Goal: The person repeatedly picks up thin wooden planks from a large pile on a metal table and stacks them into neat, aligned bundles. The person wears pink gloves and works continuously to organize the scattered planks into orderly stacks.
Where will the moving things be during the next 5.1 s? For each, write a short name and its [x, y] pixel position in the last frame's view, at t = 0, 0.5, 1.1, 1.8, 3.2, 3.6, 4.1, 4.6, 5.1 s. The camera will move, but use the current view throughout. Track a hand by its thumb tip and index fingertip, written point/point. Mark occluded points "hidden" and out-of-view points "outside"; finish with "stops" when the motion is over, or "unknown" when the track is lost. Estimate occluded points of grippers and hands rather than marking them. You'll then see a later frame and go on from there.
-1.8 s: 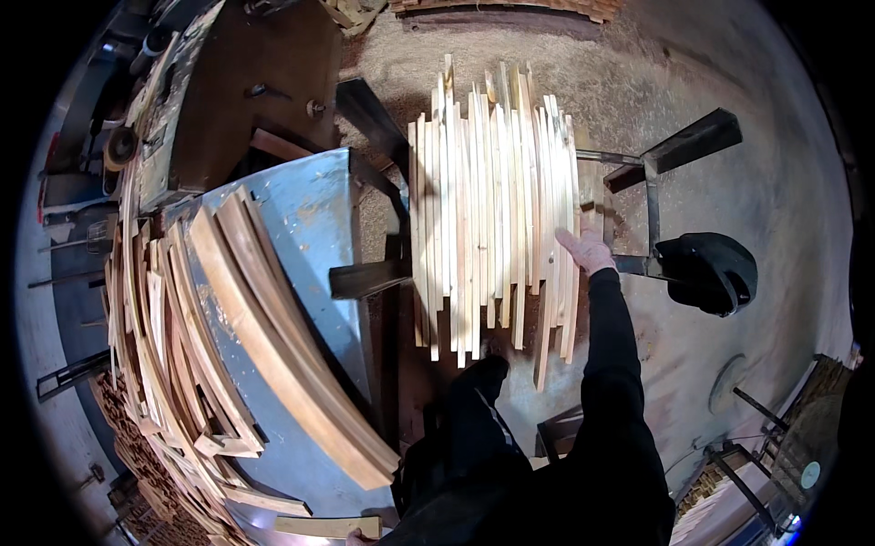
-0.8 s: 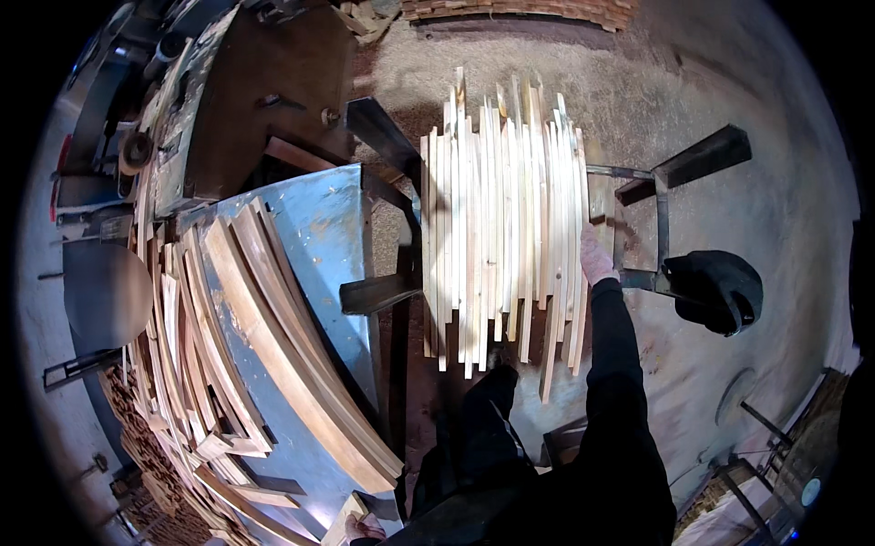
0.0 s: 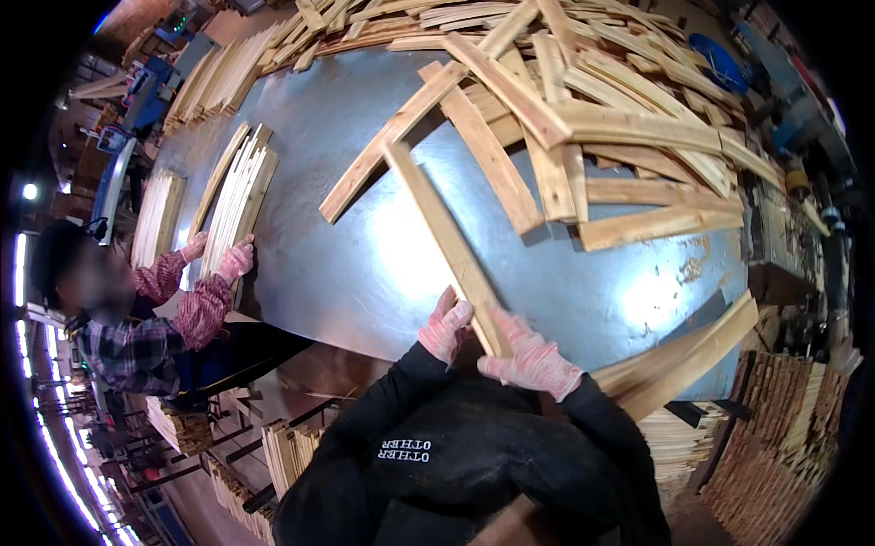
pale curved wooden plank: [444, 246] [363, 93] [396, 160] [369, 222] [338, 226] stops
knotty tan wooden plank: [390, 143] [370, 121] [396, 174] [368, 218] [358, 237] stops
light curved wooden plank: hidden [440, 84] [442, 98] [377, 211] [391, 207] [391, 207] [391, 207] [391, 207] [354, 180]
yellowish curved wooden plank: hidden hidden [501, 108] [435, 135] [370, 164] [342, 231] [318, 239] [293, 194] [335, 274]
red-streaked wooden plank: hidden hidden [577, 130] [577, 130] [554, 203] [488, 208] [351, 218] [308, 282] [338, 298]
left hand: [472, 312]/[475, 290] [366, 169]/[334, 141] [412, 197]/[402, 189] [396, 246]/[389, 243] [392, 238]/[368, 228] [348, 250]/[351, 240] [317, 234]/[327, 224] [248, 262]/[247, 239] [277, 318]/[277, 284]
right hand: [487, 361]/[498, 302] [424, 155]/[457, 115] [420, 184]/[458, 151] [429, 174]/[451, 135] [540, 241]/[573, 195] [504, 251]/[515, 211] [360, 215]/[356, 209] [338, 271]/[341, 266] [412, 238]/[421, 227]

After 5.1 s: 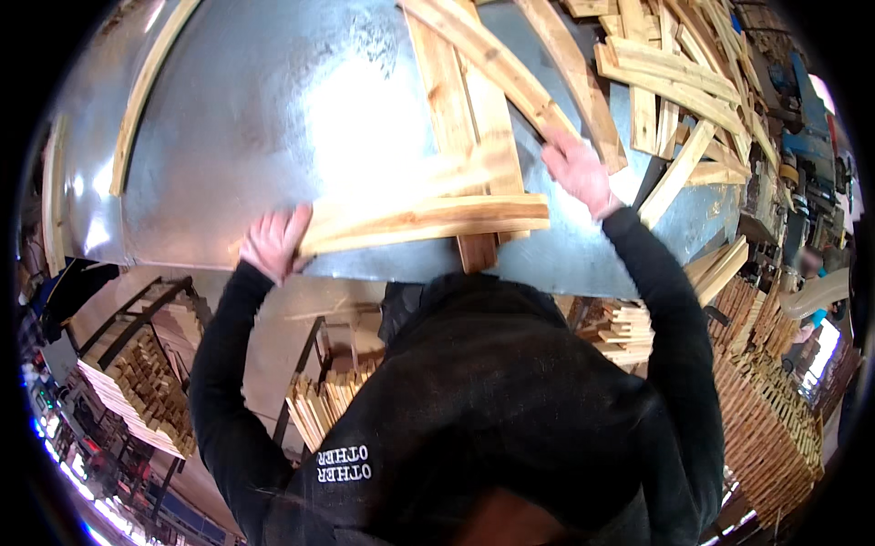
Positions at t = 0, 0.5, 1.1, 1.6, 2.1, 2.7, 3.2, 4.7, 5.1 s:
pale curved wooden plank: [448, 116] [448, 116] [448, 116] [448, 116] [448, 116] [448, 116] [448, 116] [460, 78] [366, 108]
knotty tan wooden plank: [489, 116] [495, 98] [443, 97] [311, 99] hidden hidden hidden hidden hidden
light curved wooden plank: [492, 61] [513, 51] [513, 51] [513, 51] [513, 51] hidden hidden hidden hidden
yellowish curved wooden plank: [403, 184] [315, 148] [312, 144] [276, 119] [275, 122] [270, 140] stops
red-streaked wooden plank: [424, 221] [297, 177] [289, 165] [259, 134] [255, 135] [256, 162] stops
brown knotted wooden plank: hidden hidden hidden hidden hidden [420, 23] [436, 71] [350, 107] [350, 107]
pale thin wooden plank: hidden hidden hidden hidden [578, 28] [461, 60] [372, 70] [326, 86] [329, 89]
tan curved wooden plank: hidden hidden hidden hidden hidden [639, 40] [639, 40] [639, 40] [573, 14]
left hand: [300, 261]/[299, 211] [328, 247]/[327, 237] [309, 226]/[306, 206] [293, 225]/[259, 211] [291, 233]/[256, 219] [459, 140]/[466, 142] [401, 182]/[376, 158] [376, 193]/[317, 168] [393, 193]/[323, 172]
right hand: [546, 151]/[544, 136] [484, 215]/[519, 159] [483, 200]/[494, 138] [408, 158]/[419, 129] [558, 37]/[616, 35] [467, 105]/[472, 70] [460, 159]/[484, 114] [434, 155]/[455, 111] [578, 21]/outside

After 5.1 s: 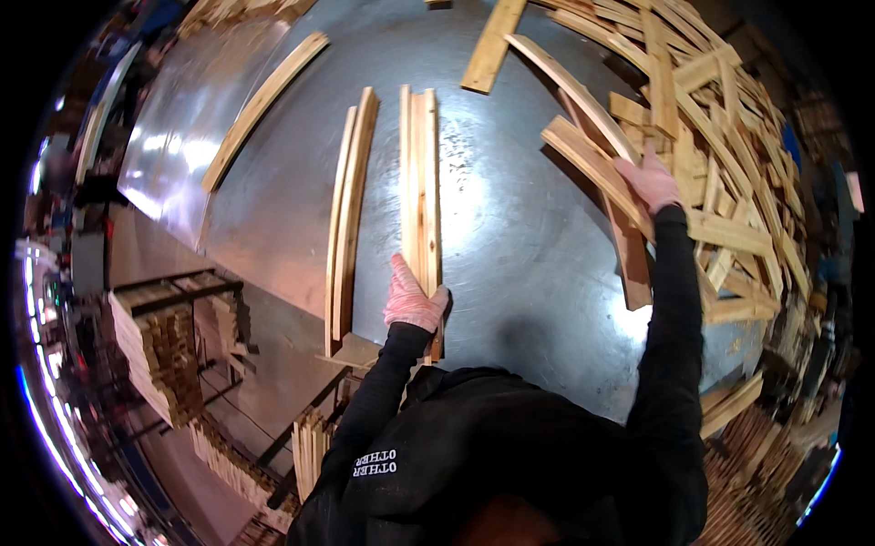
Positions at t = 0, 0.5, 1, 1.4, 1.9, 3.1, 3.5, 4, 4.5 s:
pale curved wooden plank: [432, 218] [420, 223] [405, 181] [416, 170] [393, 203] hidden hidden hidden hidden
yellowish curved wooden plank: [351, 212] [351, 212] [351, 212] [351, 212] [351, 212] [325, 246] [318, 236] stops
red-streaked wooden plank: [336, 229] [336, 229] [336, 229] [336, 229] [336, 229] [318, 246] [308, 243] stops
yellow knotted wooden plank: [494, 44] [494, 44] [494, 44] [498, 24] [522, 37] hidden hidden hidden hidden
brown knotted wooden plank: [420, 212] [416, 204] [403, 184] [408, 183] [403, 201] hidden hidden hidden hidden
pale thin wooden plank: [406, 191] [404, 188] [391, 181] [395, 179] [390, 182] hidden hidden hidden hidden
tan curved wooden plank: [602, 171] [548, 181] [415, 176] [426, 172] [395, 197] hidden hidden hidden hidden
cream curved wooden plank: [574, 96] [556, 143] [428, 169] [439, 176] [428, 180] hidden hidden hidden hidden
left hand: [439, 293]/[387, 260] [439, 291]/[388, 262] [453, 292]/[395, 261] [449, 300]/[407, 266] [449, 293]/[408, 258] [335, 299]/[305, 281] [469, 326]/[452, 295] [508, 319]/[472, 276] [343, 314]/[325, 284]
right hand: [622, 159]/[652, 133] [618, 257]/[633, 208] [444, 279]/[450, 252] [459, 73]/[504, 46] [553, 161]/[573, 106] [422, 210]/[454, 171] [440, 206]/[453, 189] [501, 194]/[521, 178] [499, 209]/[537, 170]

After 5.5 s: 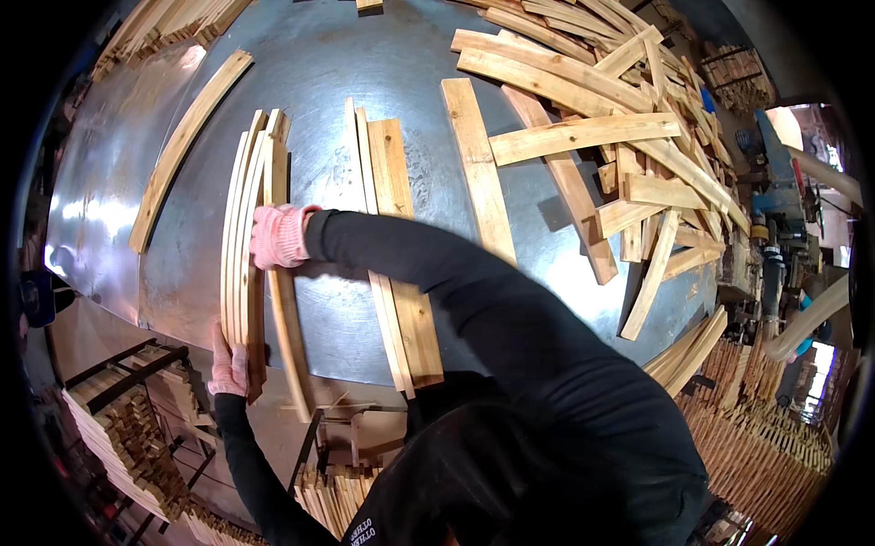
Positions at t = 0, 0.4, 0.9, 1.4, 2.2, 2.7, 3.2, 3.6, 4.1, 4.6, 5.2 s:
yellowish curved wooden plank: [242, 225] [228, 242] [228, 242] [228, 242] [228, 242] hidden hidden hidden hidden hidden hidden
red-streaked wooden plank: [228, 239] [217, 254] [217, 254] [217, 254] [217, 254] hidden hidden hidden hidden hidden hidden
blond knotted wooden plank: [585, 136] [585, 136] [585, 136] [591, 129] [465, 225] [477, 228] [476, 241] [484, 252] [396, 260] [355, 246] [351, 258]
knotty golden wooden plank: hidden hidden hidden hidden hidden [622, 144] [499, 259] [476, 275] [409, 270] [438, 231] [241, 199]
left hand: [250, 350]/[218, 321] [300, 348]/[232, 337] [433, 332]/[382, 301] [397, 342]/[357, 313] [461, 320]/[461, 306] [506, 322]/[495, 306] [509, 318]/[476, 288] [468, 327]/[419, 311] [409, 327]/[350, 319] [374, 342]/[311, 316] [278, 324]/[252, 298]
right hand: [278, 259]/[276, 258] [426, 212]/[459, 163] [467, 271]/[471, 245] [521, 132]/[515, 120] [631, 198]/[628, 156] [640, 166]/[645, 127] [509, 236]/[494, 234] [484, 278]/[485, 243] [390, 257]/[417, 236] [426, 194]/[432, 194] [579, 230]/[594, 168]

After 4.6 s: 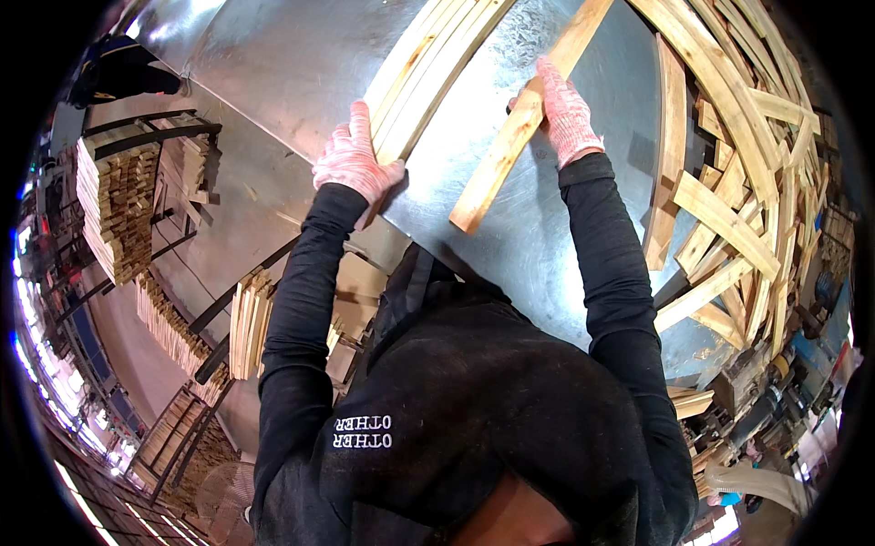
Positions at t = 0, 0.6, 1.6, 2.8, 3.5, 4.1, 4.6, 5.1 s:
golden wooden plank: [725, 225] [742, 235] [567, 121] [529, 101] [450, 101] hidden hidden hidden
long pinkish curved plank: [725, 61] [725, 61] [703, 45] [552, 94] [470, 92] hidden hidden hidden
long tan curved plank: [704, 82] [704, 82] [704, 82] [561, 118] [505, 97] [360, 24] [349, 7] [325, 3]
knotty golden wooden plank: [526, 116] outside [374, 10] [374, 10] [375, 18] outside outside outside
honey-colored wooden plank: hidden hidden hidden [725, 266] [725, 266] [725, 266] [725, 266] [630, 93]
left hand: [398, 162]/[353, 104] [317, 100]/[308, 66] [573, 145]/[567, 143] [563, 154]/[511, 100] [341, 85]/[293, 63] [272, 66]/[288, 50] [279, 90]/[265, 71] [269, 72]/[247, 52]
right hand: [541, 59]/[545, 72] [662, 202]/[711, 162] [738, 129]/[748, 129] [528, 178]/[545, 158] [455, 137]/[464, 135] outside outside [658, 134]/[661, 132]

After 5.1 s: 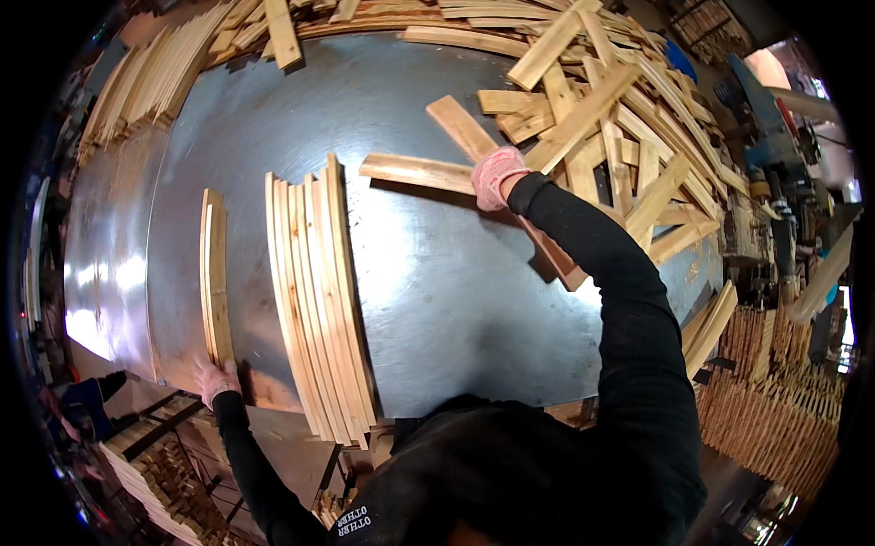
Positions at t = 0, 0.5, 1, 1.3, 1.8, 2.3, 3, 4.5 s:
reddish-brown wooden plank: [479, 143] [479, 143] [479, 143] [479, 143] [455, 229] [354, 258] [352, 290] [360, 304]
long tan curved plank: [217, 287] [220, 307] [220, 307] [220, 307] [214, 281] [219, 305] [212, 279] [207, 283]
knotty golden wooden plank: [206, 287] [211, 309] [211, 309] [211, 309] [206, 283] [211, 304] hidden hidden
honey-colored wooden plank: [451, 177] [480, 273] [359, 261] [341, 289] stops
broad tan wooden plank: [581, 120] [571, 152] [501, 167] [422, 275] [215, 294] [253, 298] [253, 298] [181, 314]
broad yellowish wooden plank: hidden hidden hidden hidden hidden [579, 92] [487, 149] [215, 284]
left hand: [223, 363]/[197, 356] [512, 299]/[506, 282] [374, 312]/[348, 282] [399, 321]/[371, 303] [244, 354]/[205, 339] [399, 359]/[390, 324] [239, 291]/[173, 292] [231, 363]/[193, 344]
right hand: [490, 194]/[493, 186] [525, 171]/[568, 139] [552, 240]/[550, 190] [500, 205]/[496, 162] [458, 250]/[473, 239] [551, 181]/[591, 149] [561, 246]/[554, 213] [329, 184]/[344, 151]

